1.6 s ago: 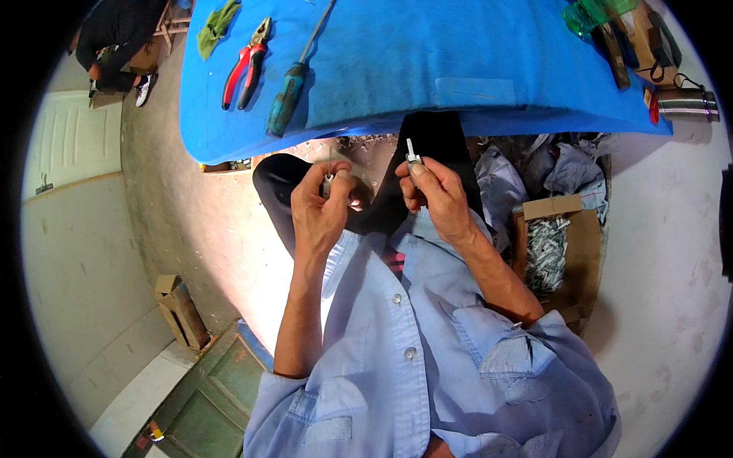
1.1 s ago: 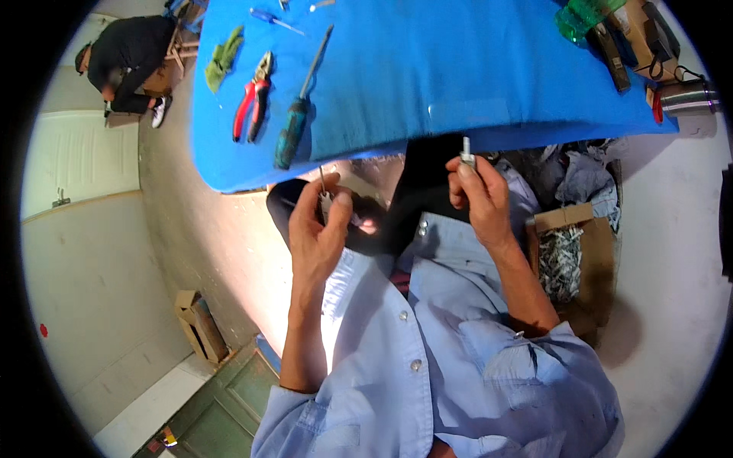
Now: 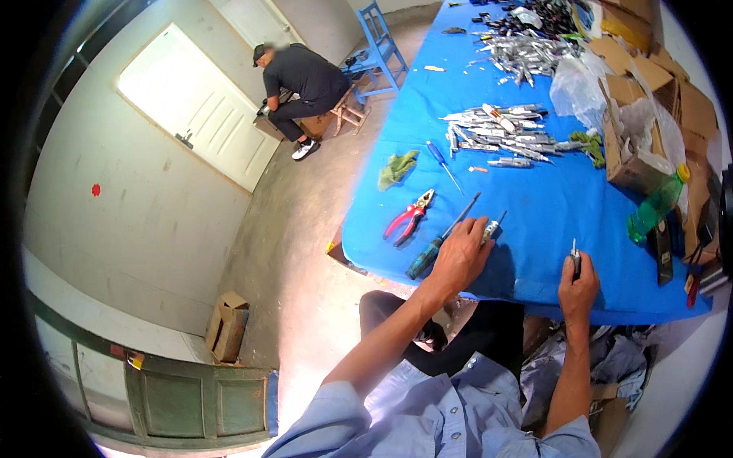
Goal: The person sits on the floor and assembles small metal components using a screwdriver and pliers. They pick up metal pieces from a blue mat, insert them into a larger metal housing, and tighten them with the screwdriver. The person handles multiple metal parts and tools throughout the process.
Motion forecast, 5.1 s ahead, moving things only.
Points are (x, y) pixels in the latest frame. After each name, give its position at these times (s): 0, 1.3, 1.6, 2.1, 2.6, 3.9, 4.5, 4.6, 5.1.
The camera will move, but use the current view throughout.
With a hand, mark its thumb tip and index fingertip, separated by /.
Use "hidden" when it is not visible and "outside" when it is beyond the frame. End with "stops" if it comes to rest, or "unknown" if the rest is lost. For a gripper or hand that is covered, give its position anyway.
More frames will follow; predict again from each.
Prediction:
small silver motor: (575, 262) (603, 248) (604, 247) (596, 248) (588, 258) (515, 210) (510, 211) stops
small metal shaft with white base: (574, 247) (602, 232) (603, 231) (595, 233) (587, 242) hidden hidden hidden hidden
left hand: (488, 244)/(484, 219) (360, 336)/(361, 329) (334, 329)/(337, 324) (326, 324)/(331, 318) (404, 304)/(401, 293) (504, 199)/(501, 198) (500, 210)/(496, 206) (500, 210)/(496, 206) (492, 216)/(490, 216)
right hand: (569, 258)/(572, 256) (594, 244)/(598, 247) (594, 243)/(599, 245) (589, 245)/(593, 247) (579, 253)/(585, 253) (509, 214)/(510, 211) (507, 218)/(506, 202) (507, 218)/(507, 202) (504, 224)/(504, 208)

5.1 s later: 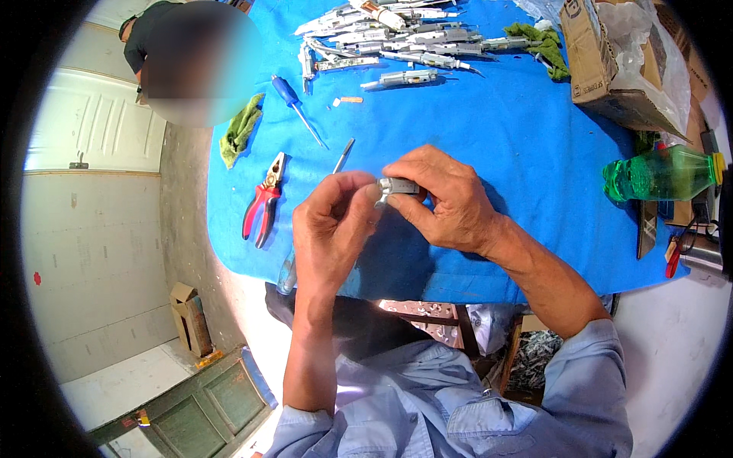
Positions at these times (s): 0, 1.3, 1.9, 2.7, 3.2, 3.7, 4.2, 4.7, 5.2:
small silver motor: (400, 185) (395, 193) (395, 199) (404, 197) (406, 197) (393, 194) (391, 201) (397, 175) (419, 150)
long gray plastic housing: (375, 220) (375, 220) (375, 220) (375, 220) (375, 220) (375, 220) (375, 220) (375, 220) (370, 190)
small metal shaft with white base: hidden hidden hidden hidden hidden hidden hidden (380, 173) (400, 144)
left hand: (371, 189)/(372, 184) (362, 194)/(363, 196) (364, 197)/(359, 203) (370, 200)/(367, 211) (373, 201)/(373, 213) (367, 198)/(374, 208) (365, 205)/(372, 209) (364, 236)/(347, 215) (363, 215)/(350, 205)
right hand: (394, 198)/(389, 174) (394, 205)/(387, 183) (391, 212)/(390, 192) (394, 207)/(394, 193) (395, 207)/(393, 196) (396, 180)/(377, 189) (393, 186)/(375, 190) (402, 175)/(384, 169) (424, 150)/(403, 142)

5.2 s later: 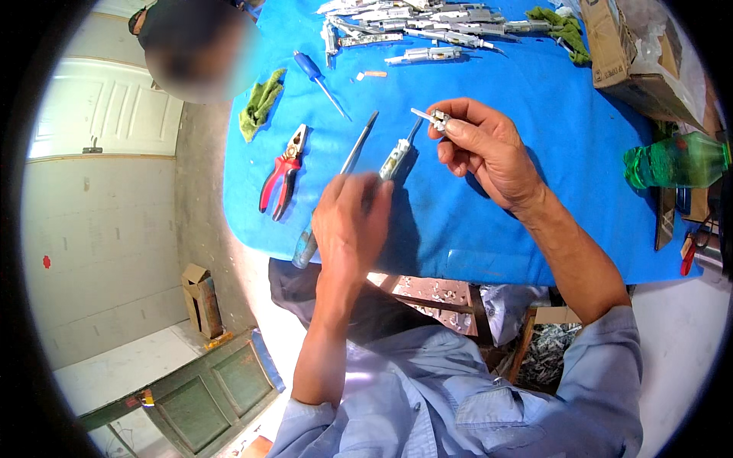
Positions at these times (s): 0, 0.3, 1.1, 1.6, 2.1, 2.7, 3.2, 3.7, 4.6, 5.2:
small silver motor: (443, 123) (445, 124) (434, 122) (429, 124) (431, 124) (427, 129) (426, 127) (438, 116) (447, 115) (449, 119)
long gray plastic housing: (393, 163) (383, 151) (374, 148) stops
teal-handled screwdriver: (312, 229) (312, 229) (309, 235) (352, 247) (360, 252) (362, 254) (367, 250) (390, 239) (411, 242) (410, 245)
small metal shaft with white base: (425, 116) (425, 111) (417, 113) (414, 114) (414, 115) (410, 121) (409, 116) (426, 99) (438, 99) (443, 102)
left hand: (384, 188)/(371, 178) (363, 172)/(348, 158) (310, 267)/(297, 253) (346, 281)/(329, 257) (349, 277)/(345, 258) (342, 278)/(356, 263) (364, 279)/(353, 253) (391, 270)/(375, 245) (414, 272)/(414, 246) (420, 275)/(408, 256)
right hand: (448, 121)/(427, 114) (448, 118)/(429, 117) (437, 128)/(415, 120) (432, 134)/(412, 118) (431, 134)/(411, 116) (428, 141)/(407, 120) (426, 138)/(406, 116) (438, 123)/(418, 104) (441, 121)/(422, 116) (440, 126)/(424, 121)

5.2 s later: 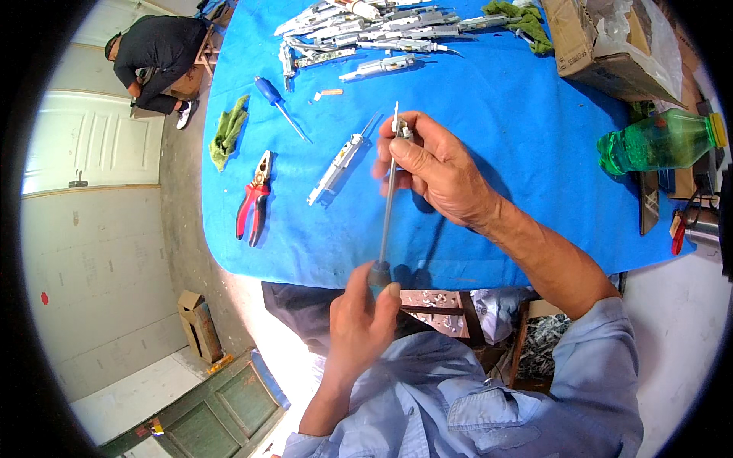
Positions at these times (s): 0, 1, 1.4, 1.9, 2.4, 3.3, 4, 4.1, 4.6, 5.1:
small silver motor: (404, 132) (408, 134) (410, 135) (409, 136) (408, 138) (431, 121) (430, 116) (429, 117) (443, 108) (457, 100)
teal-handled screwdriver: (381, 260) (377, 265) (382, 264) (381, 263) (371, 266) (404, 246) (392, 242) (389, 242) (417, 234) (437, 237)
small metal shaft with white base: (396, 114) (400, 117) (401, 115) (402, 115) (401, 117) (423, 103) (425, 95) (424, 97) (439, 87) (450, 75)
left hand: (394, 288)/(382, 269) (385, 291)/(378, 277) (391, 288)/(381, 275) (391, 286)/(377, 272) (382, 289)/(367, 275) (412, 269)/(392, 248) (403, 265)/(388, 250) (402, 264)/(386, 250) (425, 258)/(407, 240) (451, 264)/(424, 239)
right hand: (394, 140)/(380, 136) (390, 142)/(384, 139) (391, 141)/(386, 143) (392, 141)/(383, 147) (393, 141)/(381, 152) (414, 122)/(403, 134) (409, 118)/(405, 127) (409, 118)/(404, 129) (428, 102)/(421, 125) (441, 93)/(431, 119)

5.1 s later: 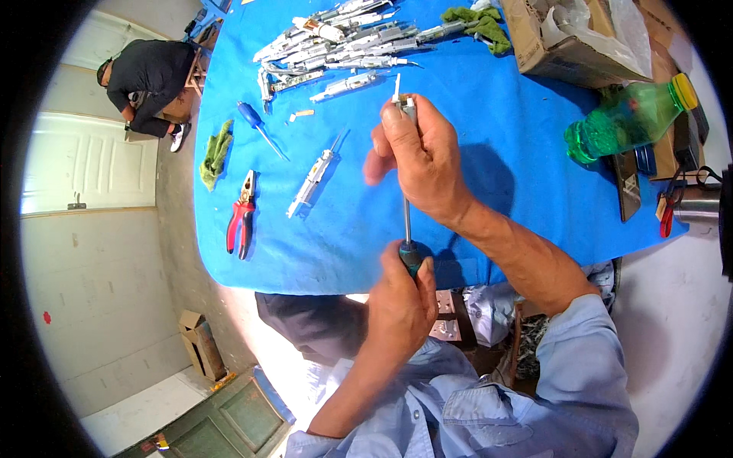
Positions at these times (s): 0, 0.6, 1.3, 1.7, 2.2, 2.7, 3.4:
small silver motor: (407, 110) (409, 101) (381, 188) (356, 239) (330, 257) (308, 252) (294, 256)
teal-handled screwdriver: (409, 240) (422, 235) (372, 298) (339, 327) (337, 331) (360, 314) (336, 327)
small metal shaft with white base: (397, 88) (396, 77) (374, 164) (348, 220) (320, 238) (296, 234) (283, 242)
left hand: (425, 266)/(396, 243) (442, 268)/(406, 237) (382, 323)/(369, 297) (350, 346)/(339, 322) (348, 348)/(332, 324) (378, 333)/(358, 308) (352, 342)/(343, 327)
right hand: (389, 106)/(385, 131) (390, 104)/(393, 130) (361, 198)/(364, 195) (338, 246)/(339, 243) (316, 260)/(315, 258) (293, 256)/(296, 254) (291, 265)/(283, 252)

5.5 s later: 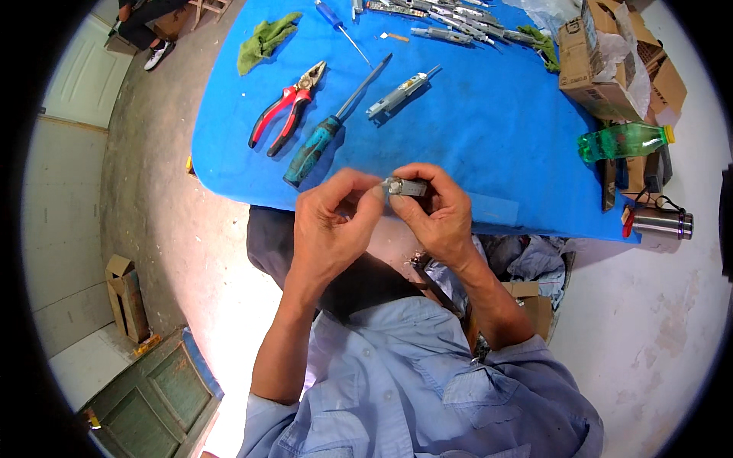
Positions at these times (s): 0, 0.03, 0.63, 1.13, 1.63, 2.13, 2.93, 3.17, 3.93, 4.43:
small silver motor: (409, 188) (409, 187) (407, 187) (413, 184) (429, 171) (435, 161) (439, 168) (442, 178) (532, 220) (570, 241)
small metal shaft with white base: (384, 184) (384, 185) (383, 187) (388, 186) (413, 208) (369, 171) (382, 195) (388, 200) (395, 228) (415, 224)
left hand: (377, 191)/(377, 191) (375, 191)/(376, 191) (374, 189)/(373, 196) (376, 186)/(375, 201) (403, 207)/(402, 222) (363, 181)/(362, 190) (372, 205)/(375, 196) (375, 212)/(377, 200) (384, 237)/(387, 227) (408, 237)/(408, 223)
right hand: (392, 199)/(396, 174) (392, 199)/(396, 174) (392, 200)/(395, 174) (399, 198)/(399, 174) (420, 176)/(411, 164) (436, 160)/(424, 146) (437, 177)/(430, 153) (443, 185)/(433, 163) (412, 235)/(399, 217) (582, 231)/(572, 223)

